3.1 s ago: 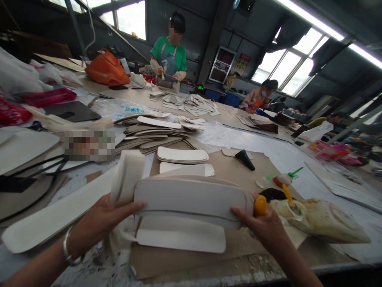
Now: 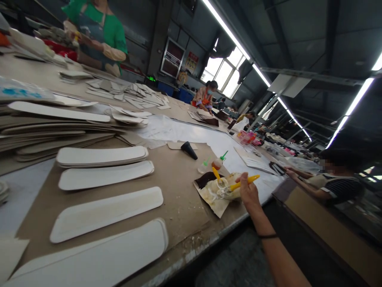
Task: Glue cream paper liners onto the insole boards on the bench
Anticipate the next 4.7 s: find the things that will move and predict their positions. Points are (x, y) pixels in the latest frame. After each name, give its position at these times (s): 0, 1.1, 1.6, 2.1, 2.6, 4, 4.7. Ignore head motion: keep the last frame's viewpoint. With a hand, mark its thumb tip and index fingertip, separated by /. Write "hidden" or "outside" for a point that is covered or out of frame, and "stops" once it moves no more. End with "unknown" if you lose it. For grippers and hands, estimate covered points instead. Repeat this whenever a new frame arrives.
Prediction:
yellow-handled glue brush: (240, 184) (228, 179) (240, 185) (227, 204) (85, 275) (149, 252) (162, 251)
right hand: (244, 172)/(237, 183) (225, 181)/(223, 181) (237, 181)/(233, 186) (214, 200)/(216, 200) (79, 264)/(93, 261) (140, 249)/(143, 247) (143, 250)/(155, 237)

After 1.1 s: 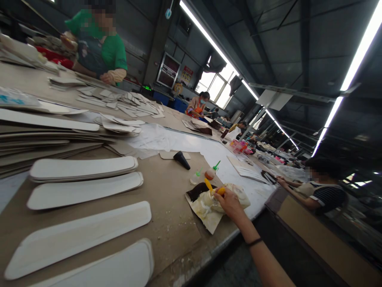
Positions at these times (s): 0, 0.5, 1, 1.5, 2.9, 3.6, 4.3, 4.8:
yellow-handled glue brush: (220, 191) (232, 198) (217, 220) outside (127, 286) (140, 286) hidden outside
right hand: (217, 193)/(215, 193) (228, 193)/(225, 198) (204, 216)/(207, 215) outside (115, 283)/(120, 280) outside/(134, 267) unknown

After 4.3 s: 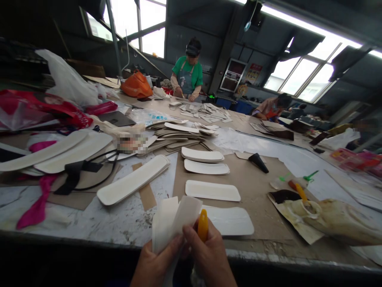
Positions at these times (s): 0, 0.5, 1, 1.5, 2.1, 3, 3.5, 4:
yellow-handled glue brush: (202, 234) (224, 231) (218, 215) (196, 212) (249, 220) (246, 215) (258, 221) (272, 227)
bundle of cream paper liners: (165, 231) (163, 227) (161, 212) (164, 209) (169, 206) (171, 206) (169, 206) (160, 209)
white insole board: (222, 222) (222, 222) (222, 222) (222, 222) (222, 222) (222, 222) (211, 220) (217, 218)
cream paper liner strip: (184, 225) (199, 242) (223, 231) (211, 225) (209, 221) (209, 221) (211, 220) (217, 217)
left hand: (185, 234)/(184, 238) (179, 231)/(176, 243) (181, 217)/(176, 223) (183, 216)/(177, 225) (187, 215)/(176, 229) (188, 215)/(176, 230) (187, 217)/(177, 227) (179, 210)/(174, 222)
right hand: (187, 224)/(188, 232) (208, 219)/(205, 223) (207, 220)/(218, 229) (194, 219)/(200, 223) (242, 220)/(243, 225) (243, 219)/(245, 223) (255, 217)/(250, 217) (252, 212)/(259, 224)

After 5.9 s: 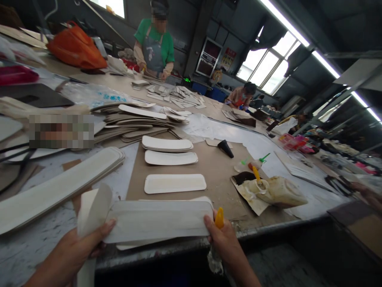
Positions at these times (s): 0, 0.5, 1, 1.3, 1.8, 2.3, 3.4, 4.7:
yellow-handled glue brush: (218, 229) (221, 224) (223, 218) (221, 196) (220, 176) (169, 220) (216, 213) (184, 233)
bundle of cream paper liners: (93, 217) (94, 218) (87, 215) (97, 203) (109, 189) (106, 215) (108, 217) (86, 227)
white insole board: (159, 221) (167, 219) (166, 218) (169, 198) (174, 185) stops
cream paper liner strip: (159, 220) (167, 218) (167, 217) (169, 198) (174, 185) stops
left hand: (120, 220)/(111, 227) (120, 212)/(119, 217) (114, 208)/(106, 226) unknown
right hand: (205, 215)/(204, 220) (205, 212)/(206, 224) (207, 210)/(205, 222) (207, 190)/(210, 202) (214, 174)/(215, 182) (168, 205)/(164, 217) (212, 209)/(212, 211) (176, 218)/(171, 235)

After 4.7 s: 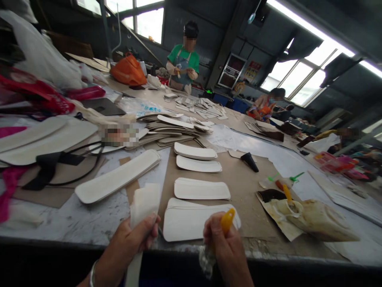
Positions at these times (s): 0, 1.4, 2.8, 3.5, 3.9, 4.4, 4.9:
yellow-handled glue brush: (221, 231) (199, 234) (210, 231) (213, 235) (239, 228) (182, 215) (176, 217)
bundle of cream paper liners: (145, 209) (159, 220) (158, 224) (154, 236) (133, 222) (148, 211) (152, 210)
cream paper liner strip: hidden (186, 218) (187, 226) (189, 230) (218, 242) (203, 236) (199, 231)
left hand: (158, 214)/(159, 224) (180, 226)/(170, 241) (175, 233)/(166, 259) (172, 245)/(161, 271) (157, 223)/(149, 231) (164, 215)/(155, 235) (171, 217)/(164, 225)
right hand: (215, 215)/(208, 231) (187, 218)/(185, 230) (199, 213)/(192, 226) (203, 215)/(199, 227) (221, 220)/(217, 230) (181, 225)/(184, 229) (178, 226)/(182, 225)

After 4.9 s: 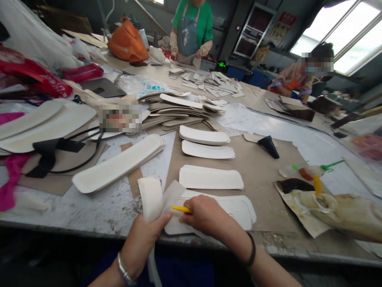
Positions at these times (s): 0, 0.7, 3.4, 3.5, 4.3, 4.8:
yellow-handled glue brush: (181, 209) (243, 208) (271, 206) (269, 195) (247, 170) (250, 205)
bundle of cream paper liners: (153, 203) (157, 203) (153, 188) (156, 180) (173, 157) (160, 194)
white insole board: (210, 216) (210, 216) (210, 195) (214, 185) (210, 175) (211, 177)
cream paper liner strip: (206, 226) (206, 217) (210, 194) (214, 185) (210, 175) (211, 177)
left hand: (174, 212)/(167, 218) (177, 213)/(162, 230) (175, 187)/(169, 192) (175, 175)/(170, 186) (181, 168)/(176, 177) (180, 204)/(172, 210)
right hand: (183, 219)/(188, 218) (241, 212)/(242, 215) (253, 195)/(253, 207) (252, 184)/(254, 196) (242, 172)/(245, 179) (262, 192)/(240, 202)

